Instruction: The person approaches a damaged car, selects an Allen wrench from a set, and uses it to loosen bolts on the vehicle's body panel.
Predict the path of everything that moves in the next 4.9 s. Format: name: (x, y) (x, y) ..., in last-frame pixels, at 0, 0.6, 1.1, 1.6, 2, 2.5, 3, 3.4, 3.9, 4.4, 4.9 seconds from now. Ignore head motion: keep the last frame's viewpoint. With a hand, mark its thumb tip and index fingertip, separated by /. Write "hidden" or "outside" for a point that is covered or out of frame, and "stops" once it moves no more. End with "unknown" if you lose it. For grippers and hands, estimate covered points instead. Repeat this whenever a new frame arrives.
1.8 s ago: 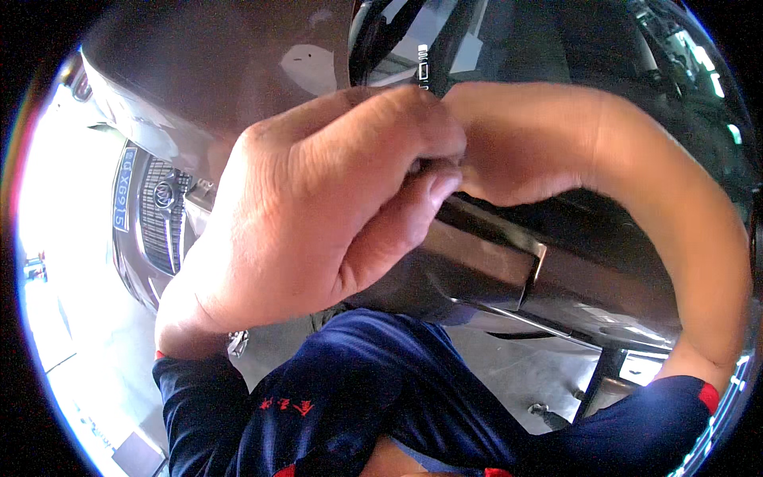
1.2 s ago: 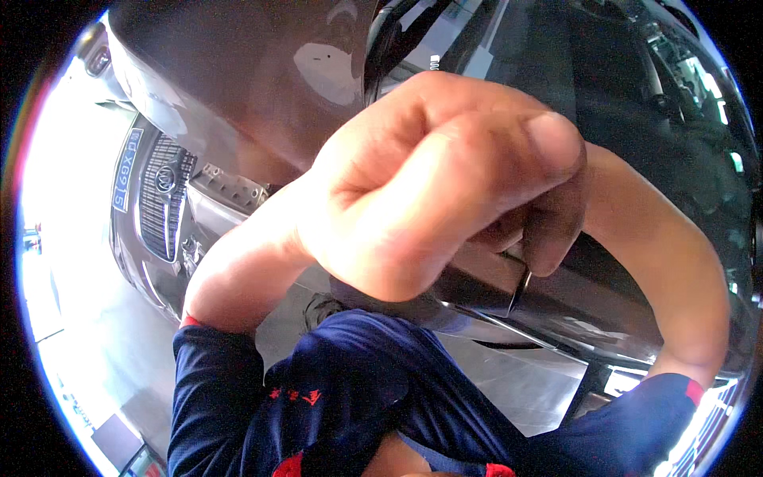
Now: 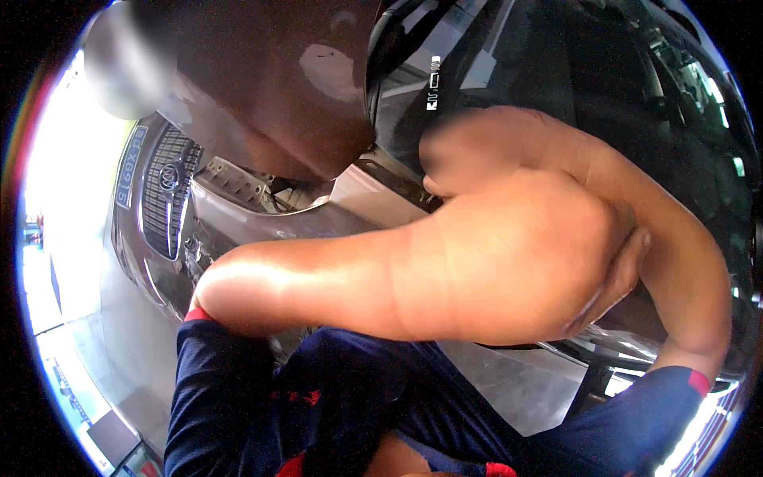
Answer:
dark L-shaped Allen wrench: hidden (429, 196) (420, 175) (408, 148) (409, 135) (416, 124) (413, 138) (412, 140) (428, 172) (439, 193) (407, 189)
left hand: (620, 259)/(591, 258) (623, 291)/(593, 264) (605, 222)/(629, 172) (309, 3)/(349, 52) outside/(351, 26) outside/(376, 15) outside/(384, 16) outside/(393, 11) (606, 240)/(586, 205) (597, 287)/(591, 247) (562, 267)/(550, 230)
right hand: (446, 184)/(451, 176) (475, 193)/(468, 181) (476, 199)/(468, 177) (455, 199)/(454, 170) (455, 198)/(453, 169) (457, 193)/(460, 168) (452, 196)/(452, 165) (447, 202)/(454, 174) (447, 176)/(449, 179) (478, 194)/(456, 183) (457, 180)/(463, 167)

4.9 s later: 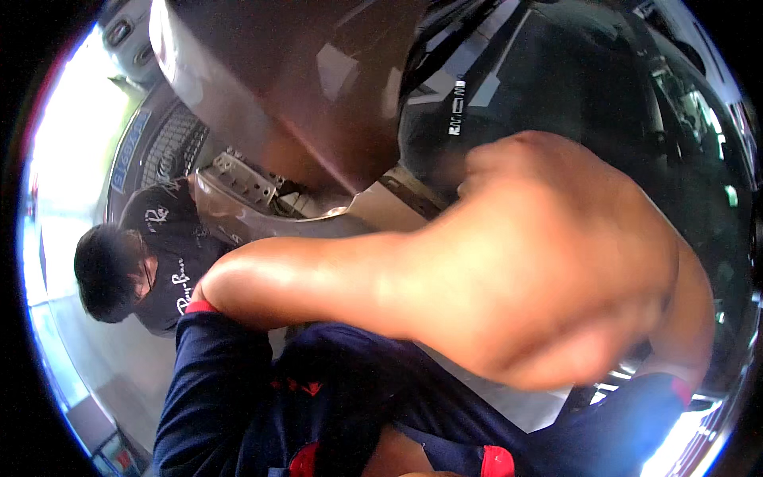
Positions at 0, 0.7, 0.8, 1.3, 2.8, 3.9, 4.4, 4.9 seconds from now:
dark L-shaped Allen wrench: (422, 218) (351, 219) (348, 221) (348, 210) (263, 350) (270, 187) (279, 190) (273, 203)
left hand: (616, 327)/(606, 286) (219, 40)/(267, 45) (210, 38)/(251, 42) outside/(458, 22) (313, 242)/(308, 235) (295, 238)/(289, 229) (292, 241)/(292, 236) (287, 251)/(289, 248)
right hand: (474, 206)/(478, 189) (423, 263)/(417, 225) (421, 265)/(416, 224) (421, 270)/(422, 221) (309, 385)/(335, 357) (270, 223)/(310, 222) (273, 224)/(313, 230) (271, 240)/(308, 245)

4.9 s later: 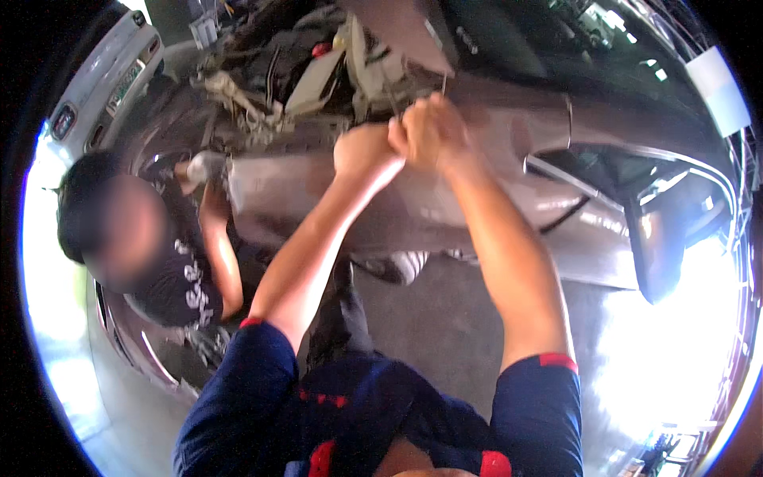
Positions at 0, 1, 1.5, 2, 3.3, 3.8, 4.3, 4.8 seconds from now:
dark L-shaped Allen wrench: (392, 101) (432, 96) (539, 33) (516, 52) (476, 48) (473, 57) (517, 84) (534, 107)
left hand: (403, 142)/(393, 152) (400, 156)/(383, 157) (414, 120)/(401, 130) (467, 104)/(445, 91) (466, 18)/(459, 14) (477, 32)/(470, 28) (547, 68)/(531, 56) (610, 122)/(595, 104)
right hand: (396, 126)/(416, 137) (437, 124)/(423, 117) (528, 59)/(532, 73) (521, 75)/(524, 76) (506, 87)/(499, 82) (503, 96)/(499, 93) (519, 110)/(513, 103) (521, 117)/(506, 111)

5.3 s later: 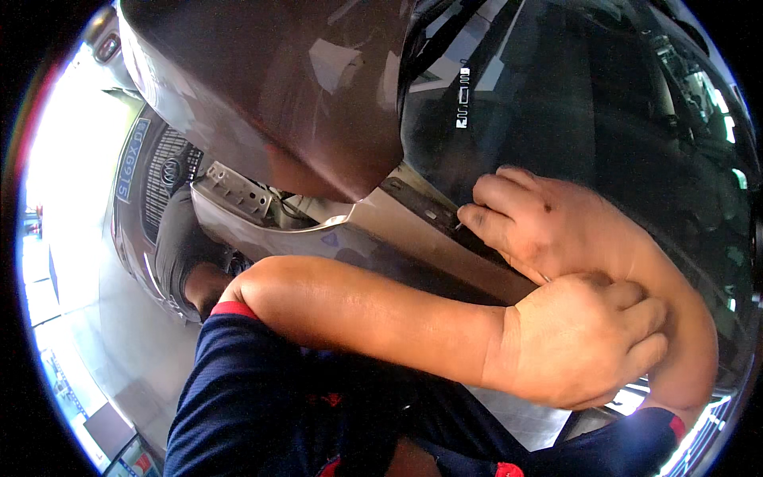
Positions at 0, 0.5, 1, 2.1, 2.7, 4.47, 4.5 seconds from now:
dark L-shaped Allen wrench: (539, 274) (495, 220) (414, 137) (437, 162) (442, 173) (414, 163) (411, 160)
left hand: (614, 381)/(636, 341) (691, 255)/(675, 221) outside (414, 64)/(414, 16) (410, 159)/(412, 145) (371, 161)/(397, 134) (365, 158)/(392, 130)
right hand: (501, 245)/(484, 218) (479, 201)/(472, 187) (455, 200)/(470, 204) (482, 221)/(486, 222) (478, 204)/(479, 192) (464, 216)/(471, 187) (463, 214)/(471, 183)

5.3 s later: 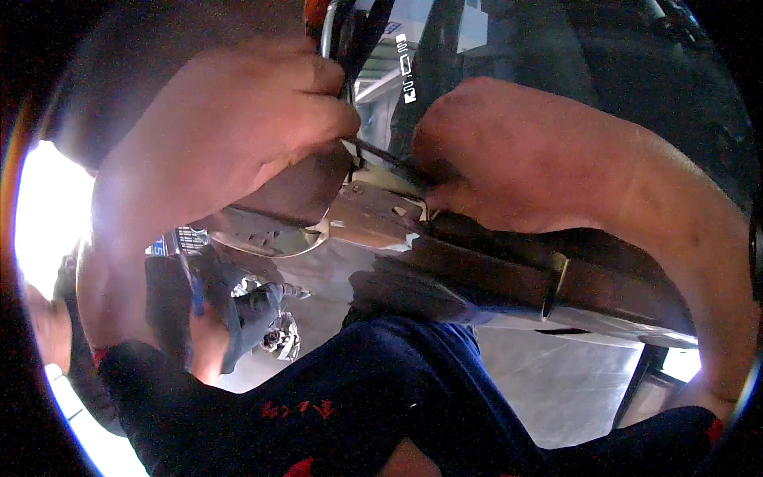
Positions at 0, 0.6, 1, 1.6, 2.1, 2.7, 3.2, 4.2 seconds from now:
dark L-shaped Allen wrench: (370, 149) (371, 150) (374, 158) (371, 177) (363, 176) (391, 165) (410, 165) hidden
left hand: (307, 139)/(327, 117) (301, 147)/(320, 121) (296, 155)/(324, 118) (292, 191)/(324, 154) (271, 185)/(292, 160) (332, 165)/(351, 150) (330, 162)/(373, 144) (373, 228)/(370, 208)
right hand: (459, 195)/(463, 168) (453, 193)/(458, 182) (452, 196)/(447, 163) (444, 198)/(455, 169) (447, 202)/(458, 178) (437, 199)/(456, 173) (470, 180)/(466, 167) (458, 196)/(444, 177)

